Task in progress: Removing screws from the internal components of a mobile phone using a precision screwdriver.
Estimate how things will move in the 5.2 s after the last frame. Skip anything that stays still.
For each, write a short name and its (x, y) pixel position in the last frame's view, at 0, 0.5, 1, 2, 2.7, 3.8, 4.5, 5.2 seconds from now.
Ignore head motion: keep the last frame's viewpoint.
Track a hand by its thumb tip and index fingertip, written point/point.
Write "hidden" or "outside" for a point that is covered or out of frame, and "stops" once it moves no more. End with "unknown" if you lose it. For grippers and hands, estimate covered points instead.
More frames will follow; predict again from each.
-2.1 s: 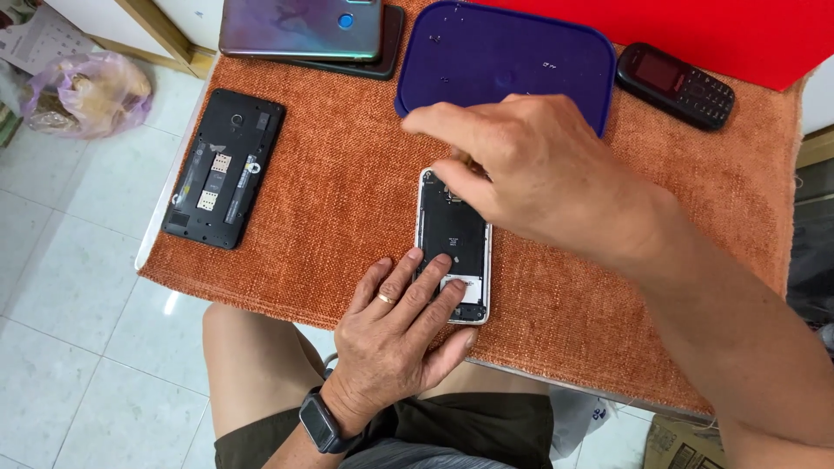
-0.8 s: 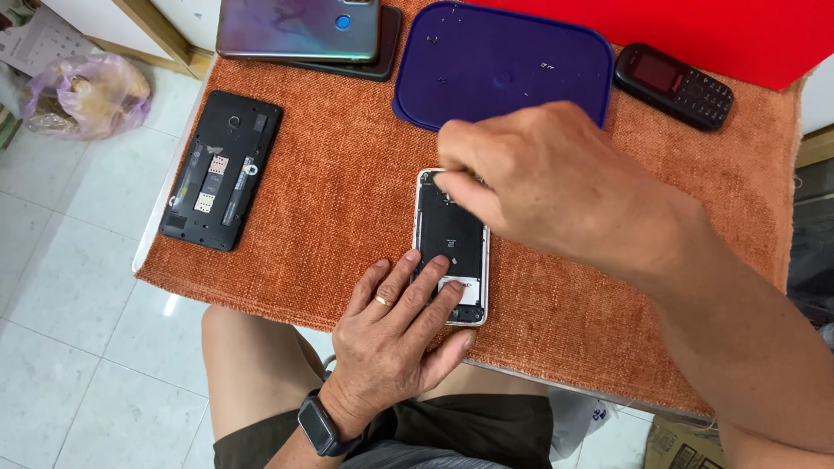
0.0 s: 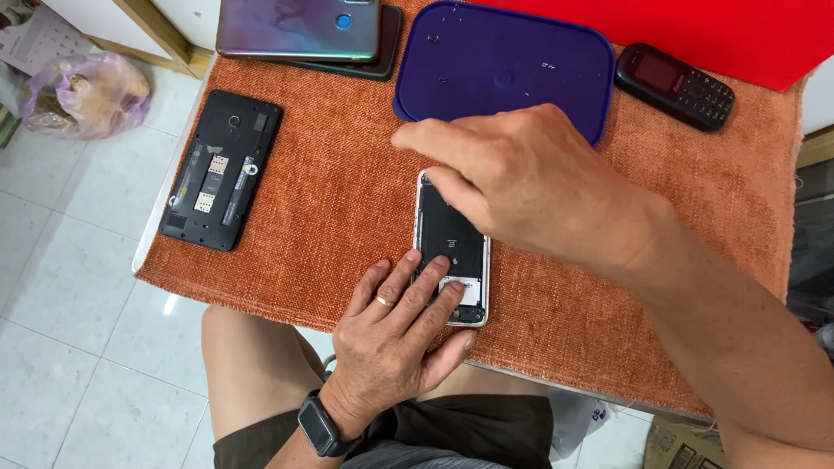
precision screwdriver: (474, 187) (475, 193) (466, 171) (473, 166) (477, 181) hidden hidden hidden
right hand: (437, 161)/(401, 140) (450, 175)/(381, 148) (439, 163)/(399, 134) (441, 160)/(409, 135) (448, 170)/(387, 133) (440, 183)/(384, 160) (436, 177)/(399, 149) (434, 166)/(416, 145)

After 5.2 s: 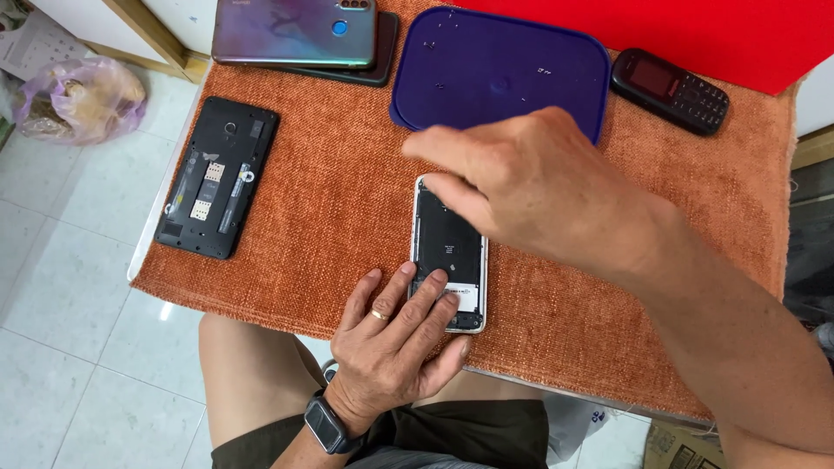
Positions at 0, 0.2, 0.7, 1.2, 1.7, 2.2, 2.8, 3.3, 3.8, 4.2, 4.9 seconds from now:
right hand: (431, 172)/(413, 151) (449, 188)/(390, 163) (437, 170)/(419, 148) (450, 192)/(393, 163) (431, 174)/(413, 152) (445, 189)/(385, 163) (434, 171)/(414, 151) (445, 189)/(380, 157) (432, 176)/(407, 151) (435, 174)/(404, 150) (434, 181)/(438, 166)

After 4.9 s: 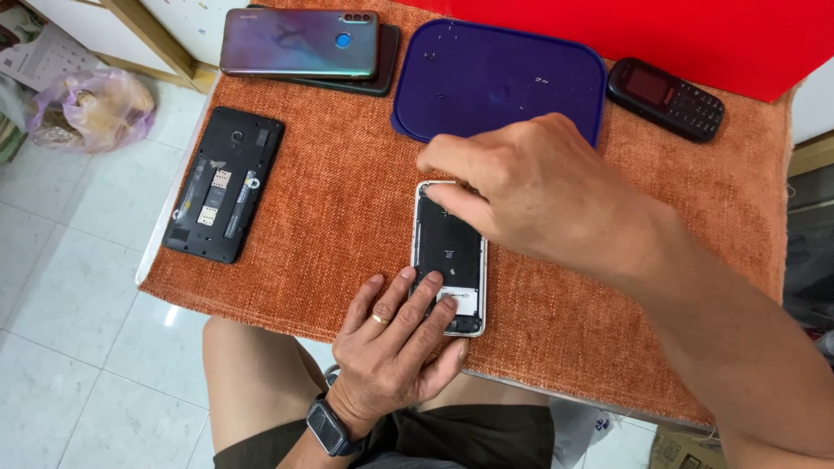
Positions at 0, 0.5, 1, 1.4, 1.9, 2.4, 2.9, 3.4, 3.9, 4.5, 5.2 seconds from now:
left hand: (466, 341)/(454, 303) (464, 339)/(455, 301) (465, 339)/(455, 303) (466, 341)/(454, 303) (465, 339)/(455, 303) (465, 341)/(455, 301) (466, 341)/(459, 302) (482, 346)/(463, 304) (472, 341)/(459, 305) stops
right hand: (433, 187)/(437, 172) (454, 205)/(388, 168) (442, 202)/(399, 147) (448, 194)/(402, 177) (450, 177)/(480, 197) (444, 200)/(386, 171) (447, 188)/(389, 150) (428, 190)/(418, 184) (442, 179)/(478, 191) (436, 184)/(399, 163) (428, 188)/(394, 158)

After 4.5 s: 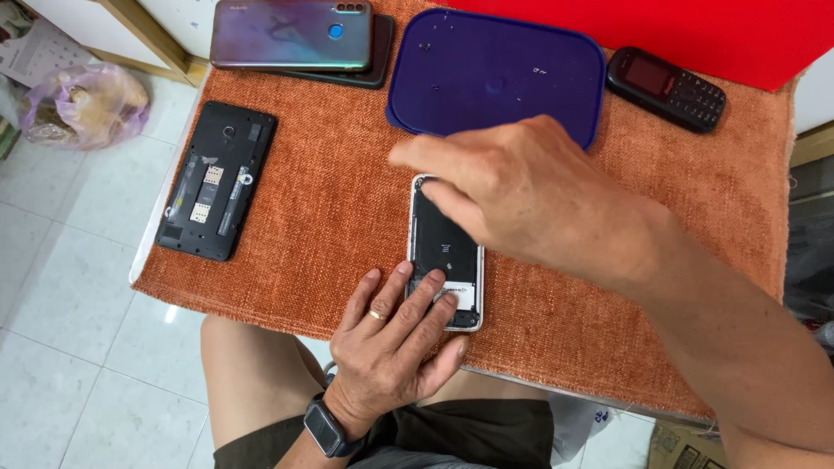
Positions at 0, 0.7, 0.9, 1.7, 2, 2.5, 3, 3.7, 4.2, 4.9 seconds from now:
right hand: (432, 179)/(393, 158) (424, 184)/(388, 153) (438, 192)/(376, 164) (426, 183)/(394, 155) (427, 179)/(398, 164) (443, 198)/(374, 180) (448, 167)/(475, 187) (432, 173)/(412, 152) (424, 188)/(391, 130) (438, 172)/(389, 134)

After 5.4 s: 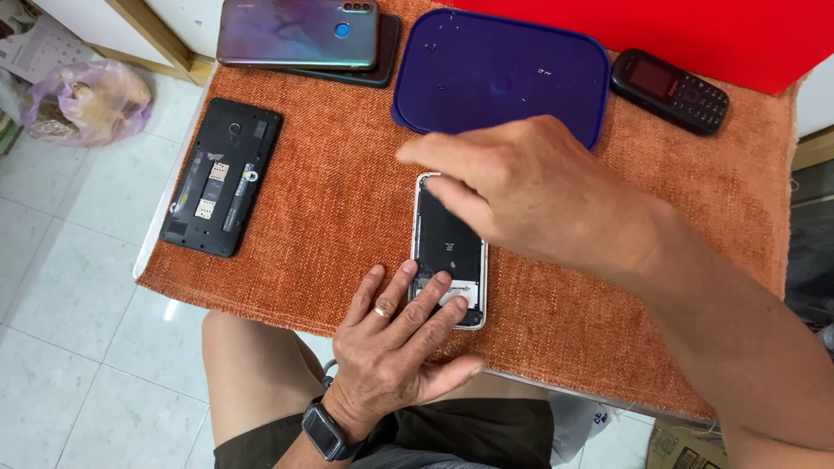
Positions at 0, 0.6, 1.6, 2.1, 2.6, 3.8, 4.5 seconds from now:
left hand: (488, 361)/(465, 301) (474, 341)/(461, 301) unknown
right hand: (434, 180)/(396, 152) (439, 182)/(394, 159) (449, 188)/(391, 147) (431, 170)/(397, 138) (441, 187)/(387, 150) stops

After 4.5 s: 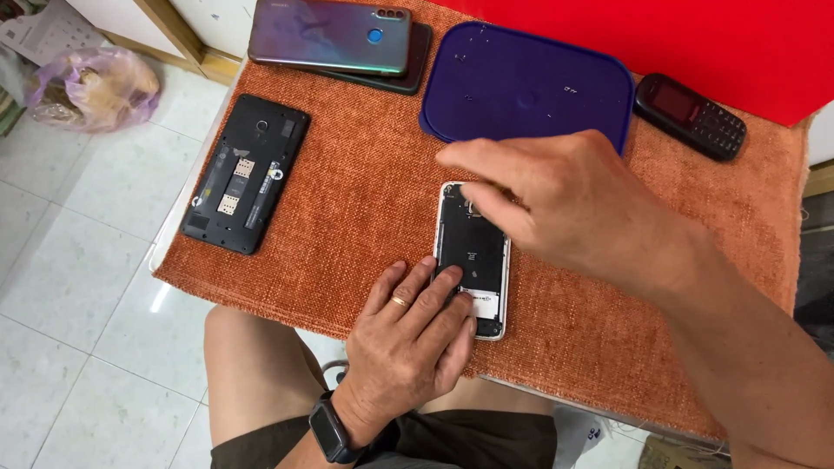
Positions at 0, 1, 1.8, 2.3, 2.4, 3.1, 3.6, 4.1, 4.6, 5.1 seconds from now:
precision screwdriver: (508, 194) (505, 201) (510, 197) (506, 208) (511, 214) hidden hidden hidden hidden hidden
left hand: (475, 315)/(469, 302) (472, 315)/(470, 302) (473, 315)/(470, 302) (472, 315)/(471, 301) (472, 315)/(470, 301) (486, 322)/(482, 294) (502, 334)/(480, 296) (493, 325)/(482, 296) stops
right hand: (469, 191)/(436, 161) (471, 195)/(438, 160) (477, 191)/(512, 203) (477, 193)/(433, 164) (473, 203)/(428, 165) (474, 198)/(430, 144) (465, 188)/(439, 135) (473, 199)/(420, 160) (467, 190)/(436, 165) (476, 196)/(429, 169)

